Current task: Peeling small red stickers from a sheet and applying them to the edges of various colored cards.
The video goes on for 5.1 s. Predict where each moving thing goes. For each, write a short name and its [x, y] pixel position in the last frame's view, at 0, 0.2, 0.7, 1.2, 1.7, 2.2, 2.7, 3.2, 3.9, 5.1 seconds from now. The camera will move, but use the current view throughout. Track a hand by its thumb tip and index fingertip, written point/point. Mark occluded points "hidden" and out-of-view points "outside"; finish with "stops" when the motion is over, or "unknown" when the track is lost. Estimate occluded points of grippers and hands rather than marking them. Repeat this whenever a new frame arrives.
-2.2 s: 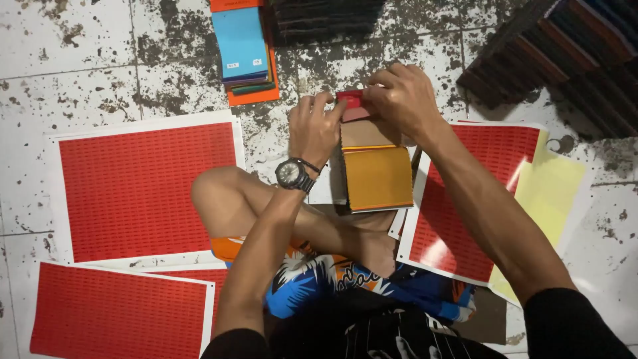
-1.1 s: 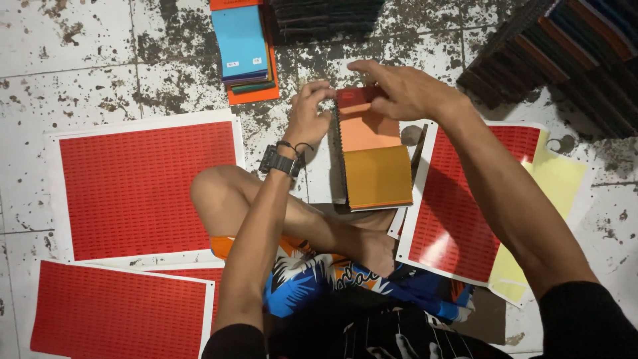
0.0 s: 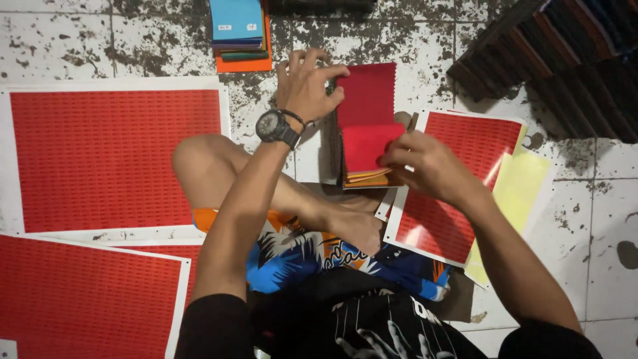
multicolored fabric swatch stack: [369, 128] [368, 127] [362, 126] [352, 127] stops
red sticker sheet with yellow backing: [467, 191] [467, 191] [467, 191] [476, 196] [486, 208] [494, 207] [504, 202] [494, 202] [495, 206] [509, 204]
left hand: [341, 89]/[345, 74] [342, 92]/[342, 62] [375, 131]/[351, 96] [474, 162]/[486, 148] [492, 194]/[505, 160] [487, 198]/[509, 159] [523, 158]/[519, 153] [496, 169]/[543, 137] [510, 145]/[513, 101] [517, 135]/[527, 89]
right hand: [388, 173]/[383, 164] [381, 184]/[384, 173] [391, 121]/[399, 97] [481, 161]/[506, 152] [507, 168]/[504, 166] [503, 170]/[500, 170] [519, 175]/[525, 163] [500, 164]/[503, 163] [504, 159]/[503, 159] [525, 151]/[521, 153]

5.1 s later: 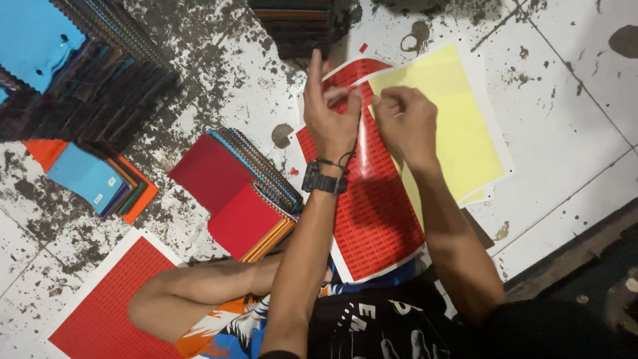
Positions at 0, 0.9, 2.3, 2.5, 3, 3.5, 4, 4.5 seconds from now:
small red sticker: hidden [329, 44] hidden hidden hidden hidden hidden [297, 64]
small red sticker: hidden hidden [354, 106] hidden hidden hidden hidden [331, 106]
small red sticker: hidden hidden hidden hidden hidden [346, 113] [338, 117] [331, 122]
left hand: [355, 90]/[314, 55] [373, 99]/[331, 51] [346, 68]/[315, 52] [339, 72]/[310, 54] [354, 86]/[322, 55] [329, 62]/[307, 51] [358, 96]/[326, 63] [320, 70]/[297, 58]
right hand: [376, 98]/[382, 93] [383, 110]/[381, 94] [355, 106]/[359, 106] [386, 79]/[389, 76] [368, 95]/[369, 99] [347, 114]/[349, 116] [367, 94]/[371, 99] [388, 80]/[391, 87]

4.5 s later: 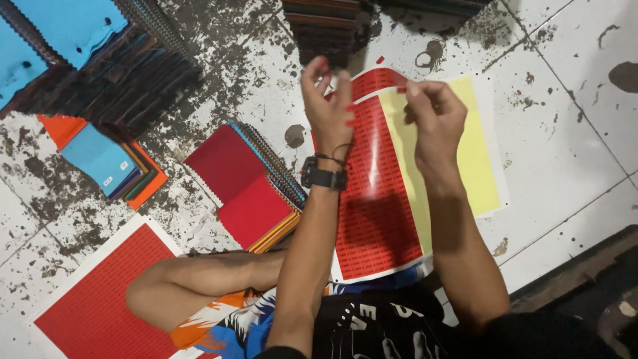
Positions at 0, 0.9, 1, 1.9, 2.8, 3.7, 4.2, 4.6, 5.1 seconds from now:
small red sticker: [402, 90] [205, 160] [189, 179] [195, 163] [198, 163] hidden hidden hidden hidden
small red sticker: [324, 66] [142, 156] [134, 169] hidden hidden [159, 176] [166, 173] [167, 175] [182, 179]
small red sticker: [351, 108] [174, 211] [168, 218] hidden hidden [187, 208] [186, 202] [180, 205] [186, 209]
small red sticker: [350, 123] [185, 226] [179, 233] hidden hidden [191, 220] [191, 214] [185, 217] [188, 221]
left hand: [345, 72]/[323, 60] [141, 177]/[187, 165] [132, 188]/[180, 175] [181, 198]/[185, 182] [174, 193]/[156, 168] [169, 196]/[152, 174] [173, 191]/[153, 171] [170, 194]/[152, 173] [181, 200]/[156, 168]
right hand: [409, 87]/[410, 93] [214, 169]/[206, 161] [198, 180]/[190, 174] [203, 163]/[205, 165] [200, 149]/[200, 148] [193, 151]/[204, 152] [200, 150]/[196, 151] [196, 163]/[193, 163] [194, 175]/[193, 174]

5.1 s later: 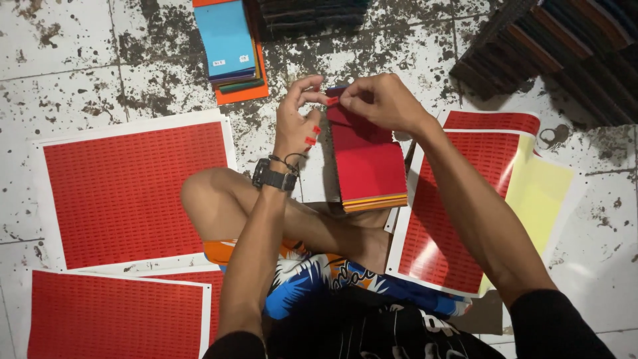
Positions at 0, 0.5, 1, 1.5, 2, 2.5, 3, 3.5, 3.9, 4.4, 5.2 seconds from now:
small red sticker: hidden hidden hidden hidden [325, 102] [331, 101] [335, 98] [338, 95] hidden hidden hidden
small red sticker: [316, 130] [321, 133] [316, 129] [312, 125] [307, 121] [317, 122] [319, 126] [315, 122] [311, 119] [307, 114] hidden
small red sticker: [310, 141] [315, 144] [311, 140] [306, 137] [302, 134] [312, 135] [315, 138] [311, 135] [308, 132] [304, 128] hidden
left hand: [314, 118]/[323, 76] [315, 116]/[320, 72] [314, 108]/[331, 100] [309, 114]/[329, 98] [309, 101]/[309, 69] [313, 107]/[321, 70] [303, 109]/[312, 75] [312, 109]/[331, 100] [319, 110]/[334, 98] [306, 98]/[305, 66] [304, 108]/[321, 97]
right hand: [344, 104]/[341, 102] [346, 104]/[343, 106] [342, 102]/[342, 101] [348, 81]/[347, 84] [344, 111]/[340, 106] [342, 108]/[337, 107] [344, 101]/[344, 102] [344, 103]/[349, 103] [347, 90]/[347, 83] [342, 123]/[337, 113] [346, 98]/[348, 102]

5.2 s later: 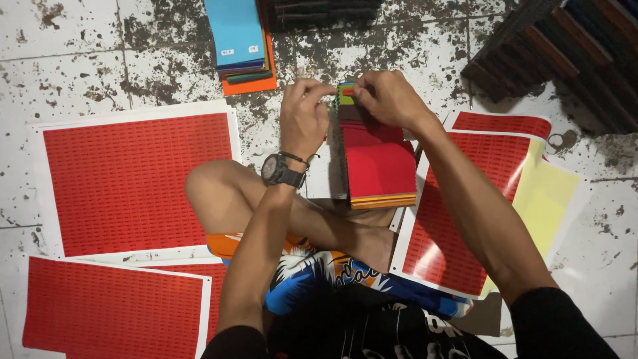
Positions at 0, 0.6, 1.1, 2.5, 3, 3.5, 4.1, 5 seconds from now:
small red sticker: hidden hidden [326, 110] hidden hidden [337, 115] [346, 103] [348, 97]
left hand: [315, 104]/[333, 94] [335, 100]/[345, 92] [325, 80]/[329, 72] [331, 104]/[344, 91] [330, 112]/[341, 99] [339, 65]/[343, 58] [313, 71]/[316, 55] [339, 104]/[345, 93]
right hand: [358, 96]/[358, 99] [356, 87]/[361, 79] [369, 110]/[365, 112] [362, 91]/[370, 97] [360, 92]/[371, 90] [359, 115]/[348, 107] [356, 105]/[354, 112] [354, 93]/[356, 109]

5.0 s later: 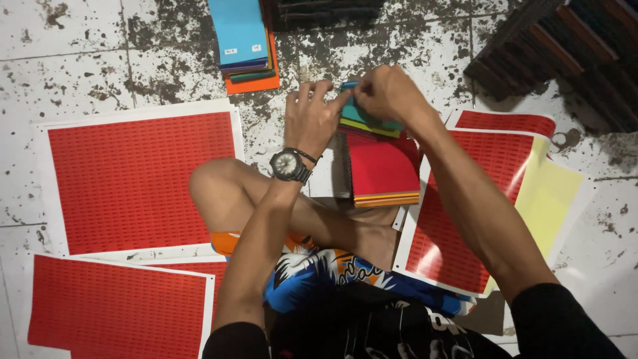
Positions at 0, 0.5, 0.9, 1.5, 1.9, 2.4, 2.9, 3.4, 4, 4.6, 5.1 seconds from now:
small red sticker: hidden hidden [317, 124] [358, 106] [357, 92] [353, 92] [352, 91] hidden hidden hidden hidden
left hand: [341, 102]/[347, 90] [320, 98]/[330, 82] [324, 68]/[331, 55] [330, 51]/[336, 43] [317, 79]/[322, 73] [339, 105]/[347, 91] [329, 102]/[340, 85] [331, 105]/[347, 101] [326, 107]/[342, 93] [350, 115]/[348, 99] [346, 125]/[329, 112]
right hand: [356, 91]/[358, 107] [362, 90]/[367, 85] [366, 101]/[362, 96] [364, 109]/[360, 110] [365, 88]/[367, 98] [357, 90]/[362, 101] [373, 80]/[377, 82] [375, 116]/[372, 93] [374, 111]/[371, 79] [394, 182]/[388, 174] [434, 132]/[427, 107]

